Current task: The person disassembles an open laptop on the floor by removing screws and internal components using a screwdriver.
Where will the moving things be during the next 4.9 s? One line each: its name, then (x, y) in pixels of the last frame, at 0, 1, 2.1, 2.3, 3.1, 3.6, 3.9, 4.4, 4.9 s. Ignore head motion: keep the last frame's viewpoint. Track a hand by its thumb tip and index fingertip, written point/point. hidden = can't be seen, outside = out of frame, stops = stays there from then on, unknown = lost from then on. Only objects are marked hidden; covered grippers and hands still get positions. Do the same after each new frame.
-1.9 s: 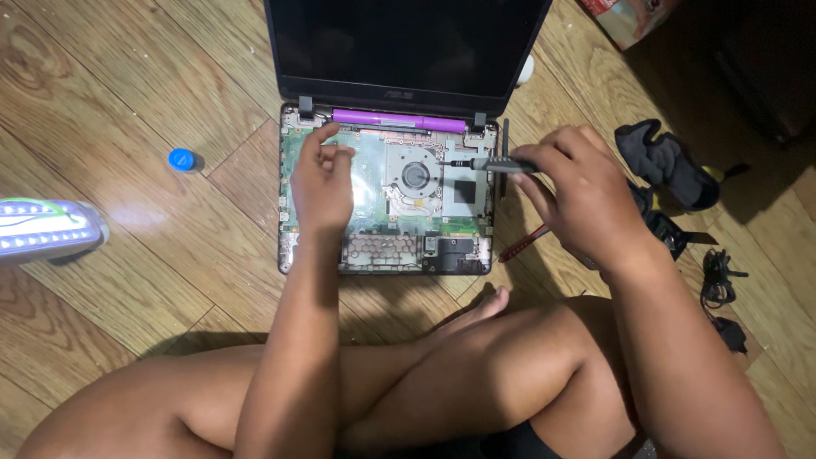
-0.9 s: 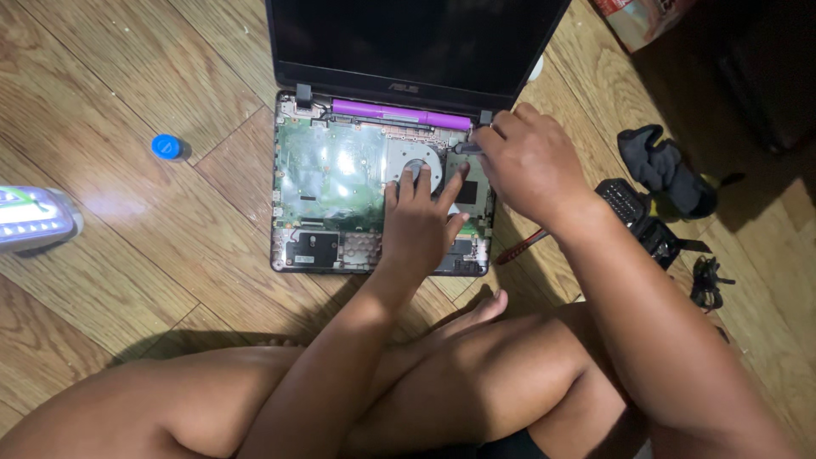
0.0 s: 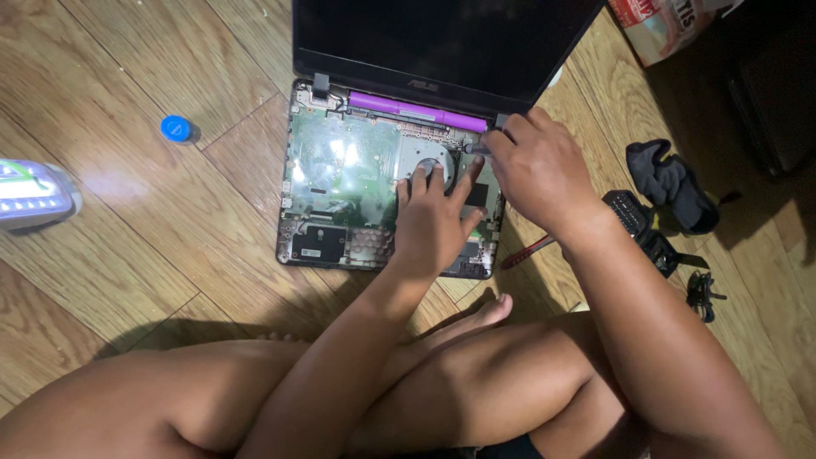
grey precision screwdriver: (478, 149) (468, 140) (476, 134) stops
left hand: (483, 213)/(477, 160) (480, 213)/(463, 169) (479, 216)/(458, 178) stops
right hand: (494, 160)/(491, 136) (472, 138)/(464, 104) (473, 133)/(464, 93) (479, 134)/(467, 95) (479, 138)/(467, 100) (477, 138)/(466, 98) (473, 141)/(463, 105) (475, 148)/(470, 113) (475, 147)/(465, 102)

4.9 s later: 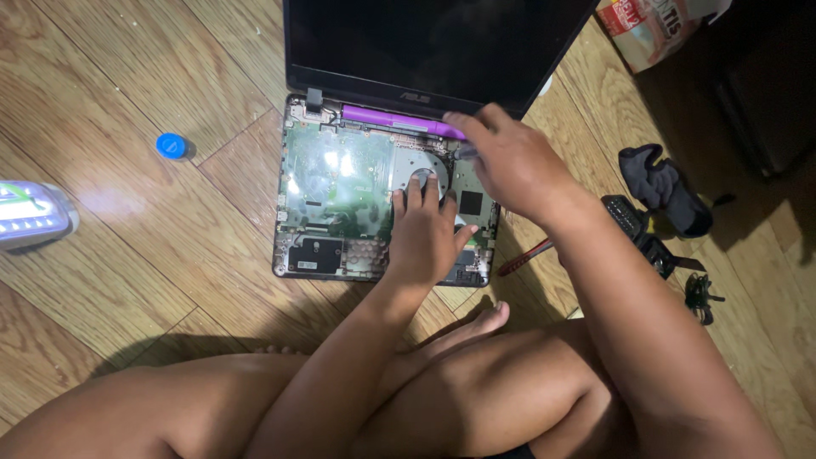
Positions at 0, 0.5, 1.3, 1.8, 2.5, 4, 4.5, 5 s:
grey precision screwdriver: (467, 152) (462, 152) (478, 155) (812, 23) outside (531, 197) (531, 201) (511, 193)
left hand: (474, 228)/(450, 193) (473, 229)/(450, 192) (467, 231)/(448, 195) (451, 233)/(441, 194) (432, 238)/(425, 201) (445, 166)/(460, 178) (447, 170)/(457, 178) (433, 158)/(446, 167)
right hand: (467, 160)/(457, 116) (466, 157)/(463, 140) (487, 158)/(491, 144) (763, 100)/(765, 49) outside (530, 216)/(529, 187) (530, 219)/(528, 189) (518, 215)/(520, 185)

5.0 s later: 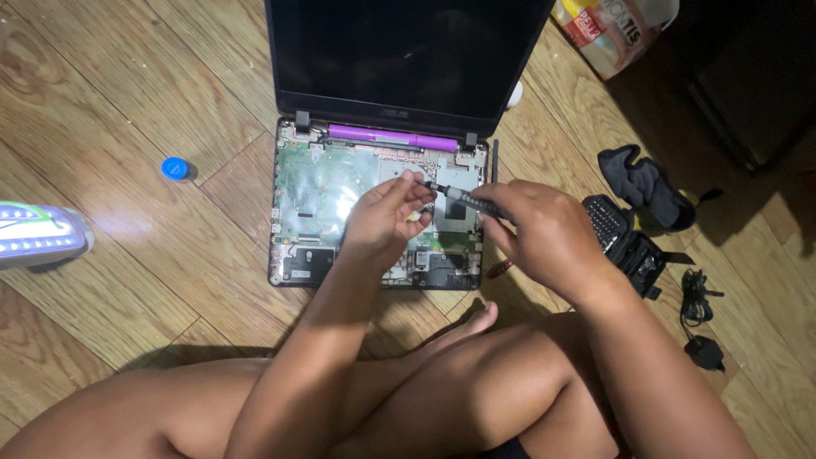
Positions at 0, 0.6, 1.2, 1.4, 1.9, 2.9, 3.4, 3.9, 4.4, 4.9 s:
grey precision screwdriver: (472, 200) (466, 198) (473, 197) (444, 203) (433, 200) (423, 198) stops
left hand: (406, 174)/(420, 181) (397, 168)/(413, 174) (399, 180)/(397, 162) (412, 232)/(420, 184) (414, 242)/(427, 196) (407, 222)/(422, 200) (402, 218)/(410, 198) (399, 228)/(409, 207) (399, 240)/(408, 208) (398, 245)/(405, 212)
right hand: (481, 220)/(479, 193) (473, 217)/(474, 191) (478, 215)/(486, 192) (463, 211)/(459, 199) (456, 205)/(450, 196) (443, 208)/(432, 194) (440, 203)/(412, 171) (450, 209)/(406, 172) (437, 201)/(414, 163) (442, 207)/(407, 173)

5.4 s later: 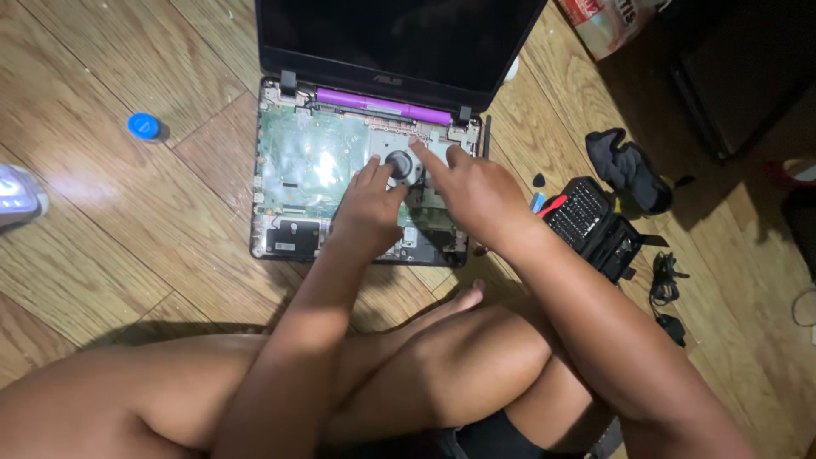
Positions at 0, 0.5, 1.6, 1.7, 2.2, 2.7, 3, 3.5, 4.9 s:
grey precision screwdriver: (430, 180) (427, 181) (412, 179) (425, 176) (422, 176) (425, 179) (412, 180) (588, 79) (455, 160)
left hand: (392, 223)/(403, 189) (395, 225)/(403, 193) (390, 213)/(401, 193) (388, 214)/(400, 194) (392, 214)/(400, 191) (390, 220)/(399, 192) (392, 228)/(401, 184) (396, 226)/(401, 193) (340, 135)/(363, 130)
right hand: (446, 183)/(415, 144) (438, 186)/(417, 151) (440, 186)/(419, 160) (442, 181)/(430, 161) (438, 186)/(415, 151) (447, 195)/(440, 182) (429, 193)/(430, 190) (593, 105)/(601, 86) (456, 173)/(456, 148)

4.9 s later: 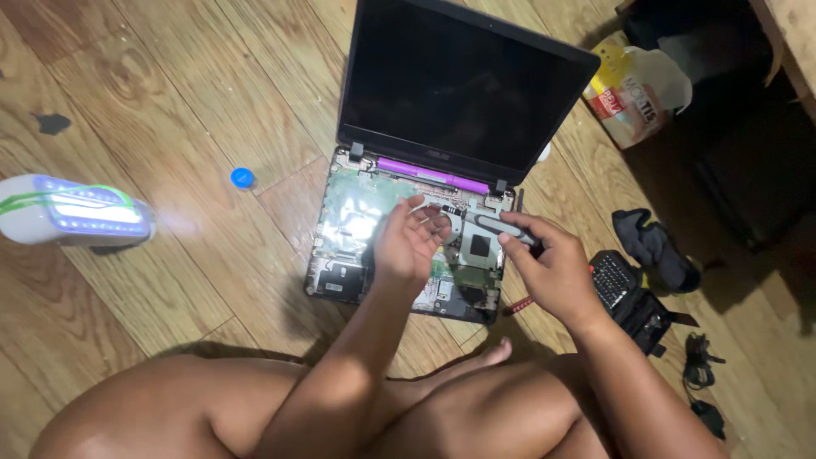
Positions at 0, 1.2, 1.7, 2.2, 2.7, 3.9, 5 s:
grey precision screwdriver: (502, 228) (546, 238) (543, 235) (519, 242) (523, 242) (312, 244) (309, 246)
left hand: (402, 203)/(421, 200) (478, 232)/(486, 226) (478, 231)/(486, 224) (457, 247)/(460, 240) (455, 242)/(459, 226) (392, 268)/(352, 233) (394, 264)/(345, 235)
right hand: (503, 240)/(503, 219) (561, 252)/(558, 226) (563, 251)/(557, 224) (534, 258)/(532, 236) (538, 257)/(537, 236) (327, 251)/(325, 241) (323, 250)/(316, 240)

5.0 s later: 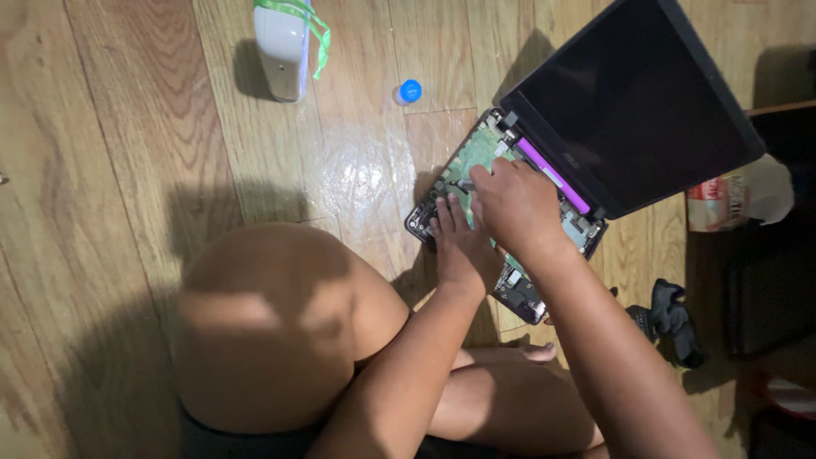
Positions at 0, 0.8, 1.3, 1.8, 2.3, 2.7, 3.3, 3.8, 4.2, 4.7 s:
right hand: (477, 195)/(481, 184) (466, 177)/(457, 143) (468, 181)/(460, 146) (467, 184)/(460, 147) (470, 187)/(455, 149) (466, 186)/(454, 146) (465, 189)/(455, 154) (468, 187)/(458, 167) (464, 186)/(461, 163) (466, 187)/(471, 177)

